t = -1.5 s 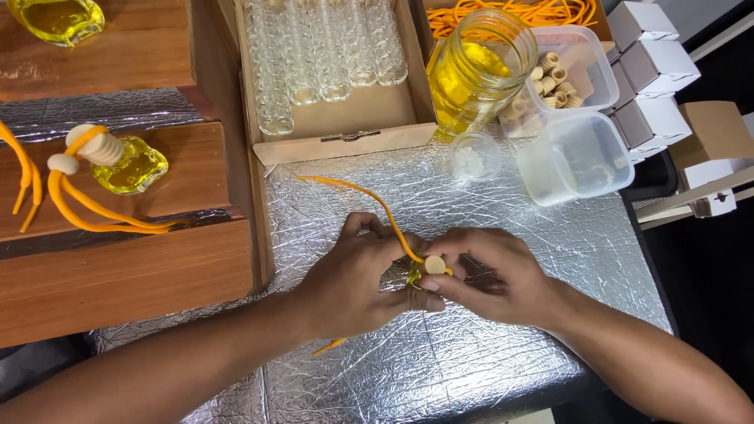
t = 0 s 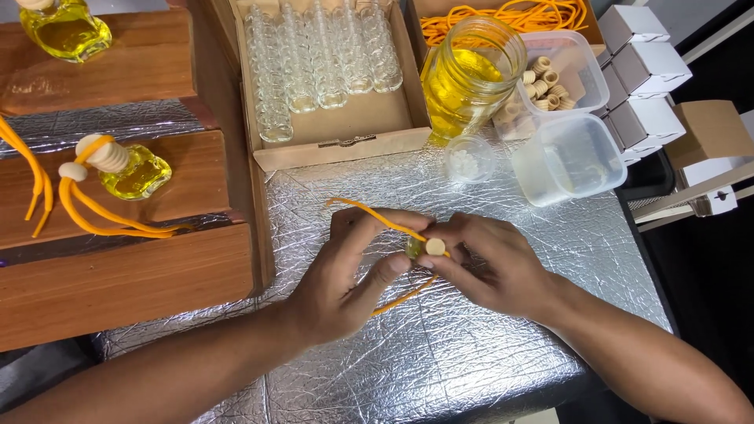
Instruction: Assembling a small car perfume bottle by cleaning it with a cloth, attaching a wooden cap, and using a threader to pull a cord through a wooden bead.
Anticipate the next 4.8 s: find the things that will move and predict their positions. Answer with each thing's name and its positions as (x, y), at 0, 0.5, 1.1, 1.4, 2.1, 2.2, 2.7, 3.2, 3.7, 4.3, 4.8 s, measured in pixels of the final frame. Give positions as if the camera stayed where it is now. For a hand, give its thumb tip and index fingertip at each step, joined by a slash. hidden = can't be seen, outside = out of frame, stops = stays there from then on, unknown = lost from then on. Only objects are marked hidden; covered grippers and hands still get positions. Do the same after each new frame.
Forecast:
small yellow perfume bottle with wooden cap: (424, 249) (402, 207) stops
orange cord: (395, 227) (392, 253) (363, 254) (394, 229) (411, 233) (413, 229) (416, 219) (419, 212) (405, 225) (408, 217) (405, 219)
left hand: (400, 257)/(419, 223) (373, 236)/(397, 257) (350, 224)/(401, 278) (381, 225)/(398, 229) (365, 229)/(387, 247) (373, 232)/(388, 253) (375, 228)/(383, 235) (391, 215)/(397, 201) (388, 223)/(396, 211) (409, 262)/(408, 256) (394, 245)/(384, 240)
right hand: (426, 265)/(428, 245) (405, 293)/(405, 285) (406, 273)/(407, 273) (407, 264)/(408, 260) (433, 247)/(436, 250) (439, 240)/(441, 242) (455, 235)/(454, 235) (459, 232)/(459, 229) (433, 241)/(434, 238) (422, 244)/(414, 238) (420, 246)/(413, 243)

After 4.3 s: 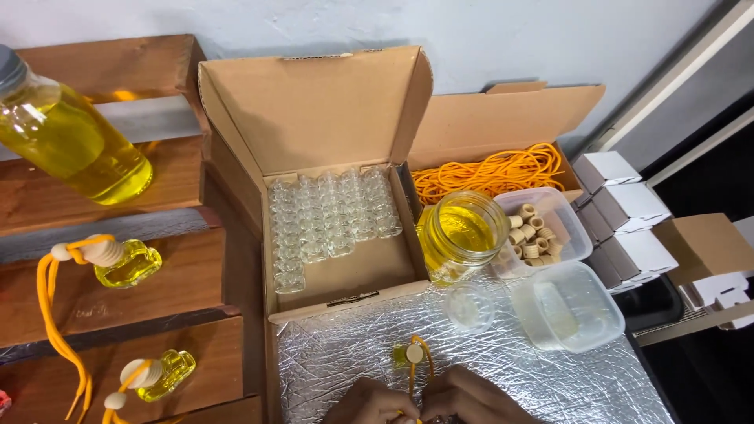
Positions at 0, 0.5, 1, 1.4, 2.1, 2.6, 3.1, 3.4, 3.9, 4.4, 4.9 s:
left hand: (418, 419)/(416, 412) (400, 411)/(390, 403) (396, 395)/(409, 393) (387, 393)/(409, 393) (413, 414)/(421, 396) (412, 409)/(419, 400) (401, 397)/(411, 397) (406, 400)/(404, 370) outside/(413, 405) outside (419, 418)/(417, 418)
right hand: outside/(418, 420) outside/(418, 419) outside/(413, 419) outside outside/(418, 416) outside/(416, 418) outside/(416, 415) (432, 416)/(421, 393) outside/(417, 421) outside/(426, 413) (441, 421)/(431, 404)

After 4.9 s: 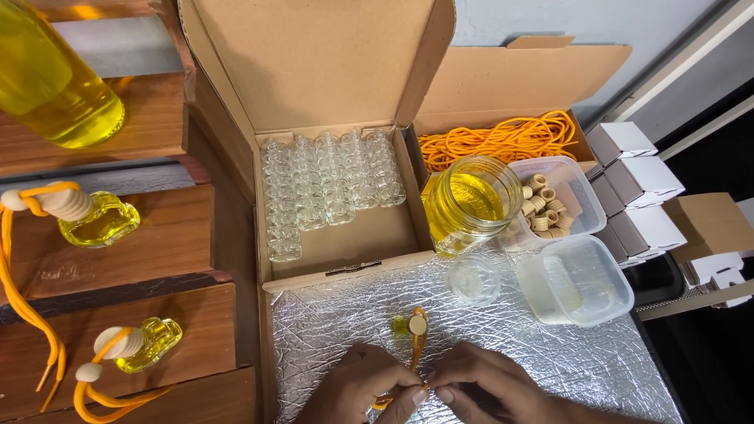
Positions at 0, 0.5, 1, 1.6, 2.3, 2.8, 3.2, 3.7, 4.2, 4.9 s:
orange cord: (416, 357) (420, 358) (419, 364) (418, 367) (419, 372) (415, 372) (417, 369) stops
small round wooden bead: hidden hidden hidden hidden hidden hidden (574, 211) (449, 382) (441, 400) (434, 393)
left hand: (421, 393)/(418, 393) (423, 392)/(421, 398) (420, 403)/(419, 407) (426, 413)/(421, 418) (428, 417)/(421, 423) (428, 423)/outside (424, 414)/(423, 416) (423, 411)/(422, 410) (427, 412)/(425, 412) (425, 410)/(416, 421)
right hand: (446, 397)/(435, 379) (497, 380)/(492, 369) (582, 207)/(569, 199) (514, 202)/(498, 188) (518, 197)/(514, 195) (524, 204)/(506, 198) (572, 235)/(587, 236) (449, 398)/(444, 384) (446, 411)/(438, 393) (436, 402)/(433, 387)

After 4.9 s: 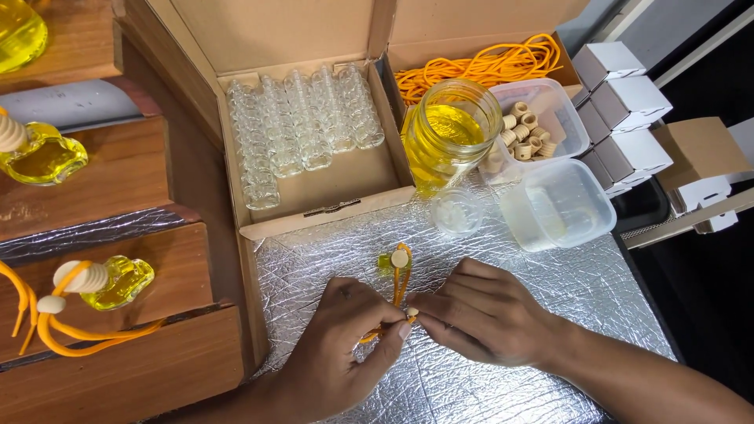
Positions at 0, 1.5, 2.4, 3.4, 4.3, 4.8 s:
orange cord: (399, 292) (398, 288) (396, 288) (398, 286) (415, 315) (452, 297)
left hand: (405, 329)/(397, 339) (400, 321)/(401, 328) (401, 326)/(405, 327) (405, 324)/(403, 313) (412, 326)/(412, 315) (412, 323)/(414, 311)
right hand: (415, 320)/(411, 305) (418, 329)/(416, 310) (419, 323)/(410, 301) (417, 322)/(411, 305) (447, 302)/(443, 306) (531, 278)/(527, 269)

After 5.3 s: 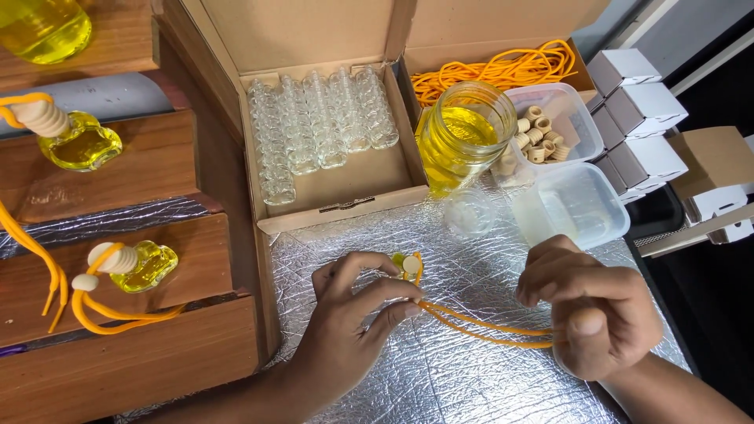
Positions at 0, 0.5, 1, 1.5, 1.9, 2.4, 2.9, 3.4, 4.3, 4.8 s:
small yellow perfume bottle with wooden cap: (404, 264) (404, 264) (404, 264) (396, 287) (389, 285) (392, 289) (396, 292) (398, 295) (410, 313) (430, 274)
orange cord: (471, 327) (431, 328) (430, 296) (423, 306) (441, 303) (410, 297) (407, 304) (412, 303) (458, 346) (398, 310)
small round wooden bead: hidden (418, 303) (415, 278) (418, 301) (422, 292) (417, 298) (417, 295) (419, 297) (419, 326) (414, 268)
left hand: (416, 314)/(418, 295) (414, 311)/(418, 292) (406, 290)/(408, 261) (406, 306)/(403, 276) (410, 301)/(404, 282) (410, 303)/(405, 289) (412, 309)/(407, 289) (413, 310)/(405, 292) (407, 315)/(424, 305) (390, 288)/(401, 269)
right hand: (583, 312)/(558, 295) (421, 321)/(425, 320) (438, 313)/(449, 333) (421, 315)/(426, 323) (440, 295)/(437, 310) (428, 304)/(419, 308) (427, 300)/(419, 303) (427, 306)/(421, 310) (432, 298)/(411, 288) (434, 300)/(426, 275)

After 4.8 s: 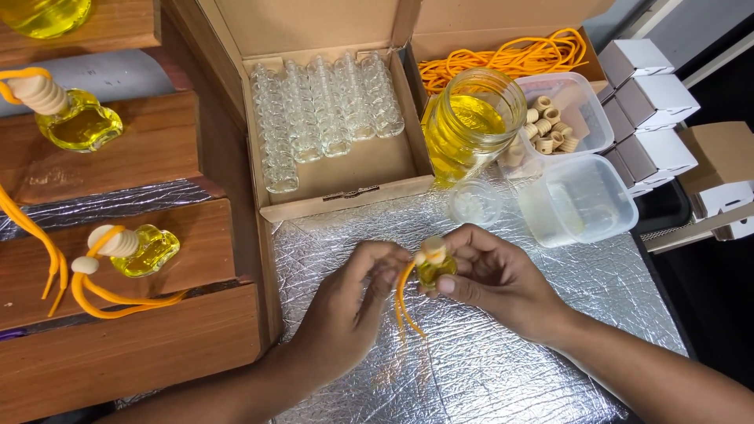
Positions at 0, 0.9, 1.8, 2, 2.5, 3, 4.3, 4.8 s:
small yellow perfume bottle with wooden cap: (435, 264) (423, 282) (428, 282) (430, 285) (433, 298) (433, 310) (440, 286) (434, 296)
orange cord: (402, 300) (371, 294) (380, 307) (386, 308) (380, 305) (380, 312) (368, 257) (360, 245)
small round wooden bead: (419, 258) (408, 283) (417, 285) (418, 286) (421, 299) (422, 308) (432, 283) (423, 297)
left hand: (395, 277)/(405, 259) (404, 286)/(397, 302) (414, 306)/(410, 293) (418, 307)/(410, 301) (414, 305)/(410, 313) (413, 314)/(404, 322) (400, 324)/(423, 298) (411, 300)/(410, 291)
right hand: (439, 290)/(431, 266) (425, 305)/(422, 281) (425, 306)/(419, 279) (427, 307)/(414, 276) (417, 320)/(416, 299) (416, 319)/(418, 309) (421, 307)/(418, 280) (415, 324)/(409, 287)

